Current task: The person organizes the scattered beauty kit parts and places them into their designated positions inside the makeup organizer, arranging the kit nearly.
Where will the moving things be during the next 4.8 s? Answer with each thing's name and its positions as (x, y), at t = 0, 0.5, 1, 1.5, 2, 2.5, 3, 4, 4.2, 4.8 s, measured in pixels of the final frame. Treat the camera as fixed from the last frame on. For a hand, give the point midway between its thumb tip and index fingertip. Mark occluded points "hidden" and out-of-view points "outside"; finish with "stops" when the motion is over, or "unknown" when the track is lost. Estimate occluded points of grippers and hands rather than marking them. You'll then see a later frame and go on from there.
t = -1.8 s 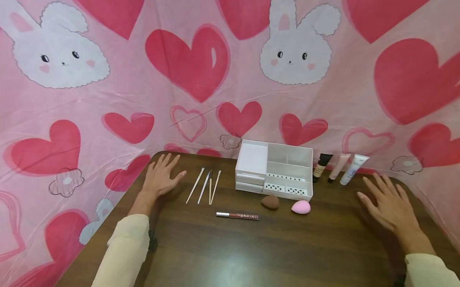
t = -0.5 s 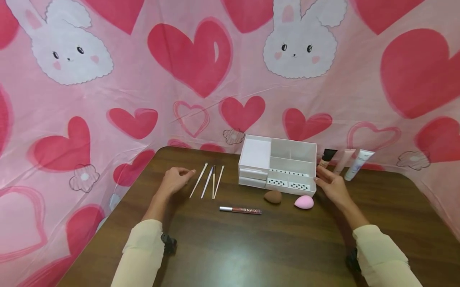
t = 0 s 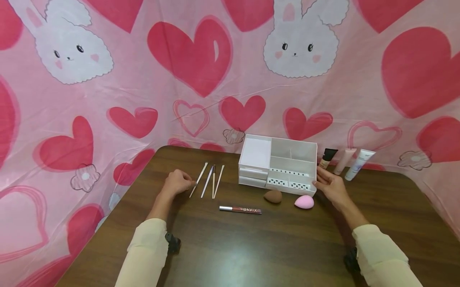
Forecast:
pale pink makeup brush: (198, 180) (199, 180) (197, 179) (197, 180) (199, 175) (202, 171) (213, 166) (236, 154) (239, 152) (252, 145)
left hand: (192, 184) (193, 187) (193, 188) (194, 189) (196, 183) (201, 179) (211, 175) (235, 162) (238, 161) (250, 155)

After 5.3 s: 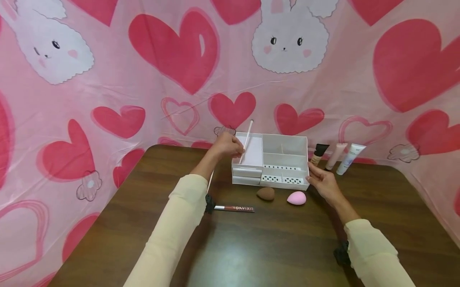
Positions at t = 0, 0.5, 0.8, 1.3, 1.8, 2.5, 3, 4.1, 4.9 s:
pale pink makeup brush: (246, 143) (249, 145) (252, 148) (255, 150) stops
left hand: (244, 152) (244, 156) (244, 158) (246, 160) (246, 160) (247, 162) (246, 154) (216, 162) (197, 179)

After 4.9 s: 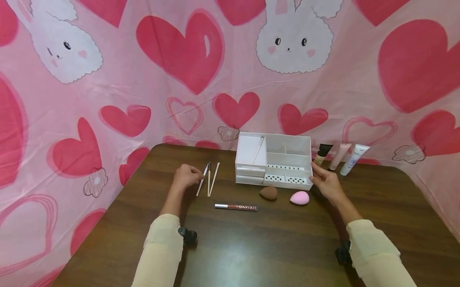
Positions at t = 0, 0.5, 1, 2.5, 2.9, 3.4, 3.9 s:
lavender-white makeup brush: (202, 180) (203, 180) (203, 180) (209, 171) (213, 168) (217, 162) (226, 150)
left hand: (201, 178) (202, 185) (202, 184) (208, 176) (212, 173) (217, 167) (226, 156)

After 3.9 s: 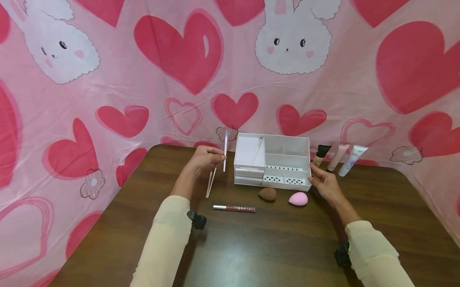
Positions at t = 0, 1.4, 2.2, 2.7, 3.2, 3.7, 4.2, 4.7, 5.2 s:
lavender-white makeup brush: (225, 151) (245, 147) (251, 150) stops
left hand: (225, 156) (245, 151) (248, 157) (251, 159) (250, 157) (247, 153) (231, 152) (215, 156) (207, 165)

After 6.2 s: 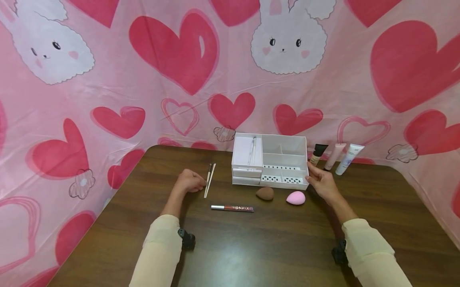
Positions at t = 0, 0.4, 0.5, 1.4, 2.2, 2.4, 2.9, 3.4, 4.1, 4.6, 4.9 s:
dark-tipped makeup brush: (208, 180) (208, 181) (207, 181) (206, 182) (207, 180) (210, 174) (217, 166) (222, 159) (238, 144) (241, 145) (243, 147)
left hand: (205, 185) (205, 186) (204, 186) (206, 187) (207, 185) (209, 181) (216, 172) (222, 165) (238, 149) (242, 150) (243, 154)

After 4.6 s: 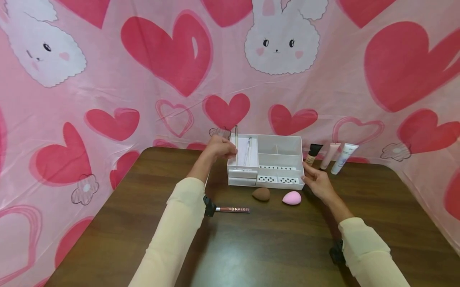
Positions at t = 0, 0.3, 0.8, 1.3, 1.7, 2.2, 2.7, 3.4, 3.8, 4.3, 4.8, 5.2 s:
thin cream makeup brush: (206, 182) (206, 182) (206, 182) (206, 182) (206, 182) (206, 182) (206, 182) (206, 181) (206, 181) (206, 182) (210, 175) (211, 169)
left hand: (237, 151) (238, 154) (237, 157) (237, 155) (236, 153) (226, 152) (209, 169) (203, 187) (203, 186) (205, 187) (209, 181) (211, 176)

